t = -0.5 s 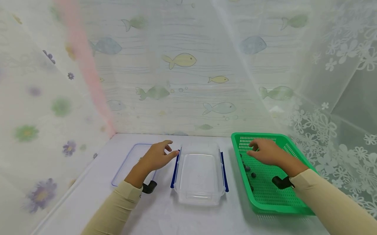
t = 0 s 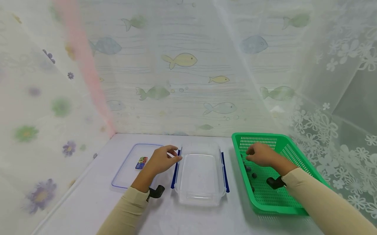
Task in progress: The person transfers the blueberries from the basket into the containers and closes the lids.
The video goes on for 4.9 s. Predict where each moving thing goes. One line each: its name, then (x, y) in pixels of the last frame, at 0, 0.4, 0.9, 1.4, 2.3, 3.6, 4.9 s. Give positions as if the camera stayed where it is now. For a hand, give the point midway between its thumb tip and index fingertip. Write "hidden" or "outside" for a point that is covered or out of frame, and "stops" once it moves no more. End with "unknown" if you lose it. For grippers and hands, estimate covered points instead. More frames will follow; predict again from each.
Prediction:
dark blueberry: hidden hidden hidden hidden (243, 155) (222, 147) (204, 160)
right hand: (244, 156) (244, 159) (241, 162) (241, 162) (243, 155) (222, 146) (203, 159)

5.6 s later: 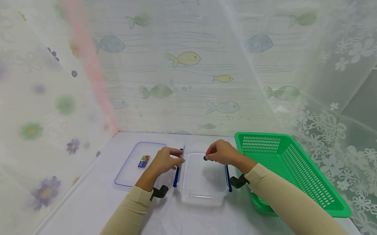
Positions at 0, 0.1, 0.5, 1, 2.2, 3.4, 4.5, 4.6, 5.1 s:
dark blueberry: (206, 158) (206, 158) (205, 172) stops
pale blueberry: (252, 170) (252, 170) (252, 170) (252, 170) (252, 170) (252, 170) (252, 169) (252, 168) (253, 160)
right hand: (205, 157) (205, 157) (205, 157) (209, 151) (235, 146) (251, 166) (252, 168) (253, 167) (250, 157)

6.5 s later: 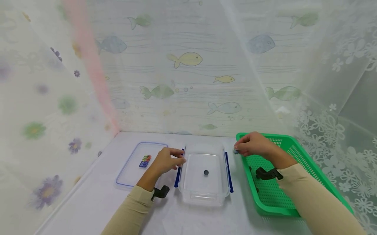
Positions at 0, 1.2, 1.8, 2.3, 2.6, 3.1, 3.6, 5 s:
pale blueberry: (236, 151) (221, 156) (221, 155) (208, 176) stops
right hand: (233, 147) (218, 152) (219, 151) (220, 151) (220, 150) (233, 141) (241, 142) (243, 158)

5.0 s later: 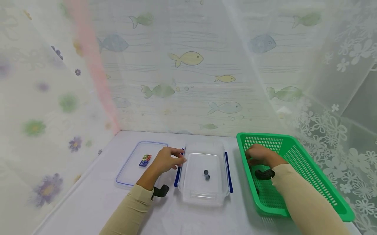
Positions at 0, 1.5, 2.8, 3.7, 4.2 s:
dark blueberry: (247, 156) (241, 143) (224, 151) (220, 185) (220, 185)
right hand: (243, 158) (239, 142) (223, 150) (223, 151) (226, 149)

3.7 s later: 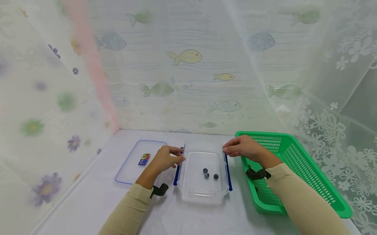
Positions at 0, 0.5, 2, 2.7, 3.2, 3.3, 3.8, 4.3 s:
dark blueberry: (258, 174) (258, 174) (258, 174) (257, 174) (258, 164) (258, 162) (249, 155) (235, 153)
right hand: (222, 149) (225, 147) (256, 163) (257, 171) (257, 162) (256, 160) (248, 153) (234, 151)

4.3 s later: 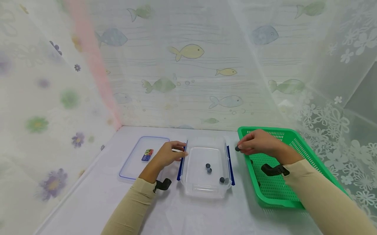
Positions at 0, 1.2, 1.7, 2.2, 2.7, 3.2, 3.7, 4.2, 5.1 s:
dark blueberry: (237, 148) (225, 151) (221, 149) stops
right hand: (236, 146) (224, 148) (224, 148) (225, 148) (226, 147) (233, 146) (246, 146) (257, 157) (250, 165)

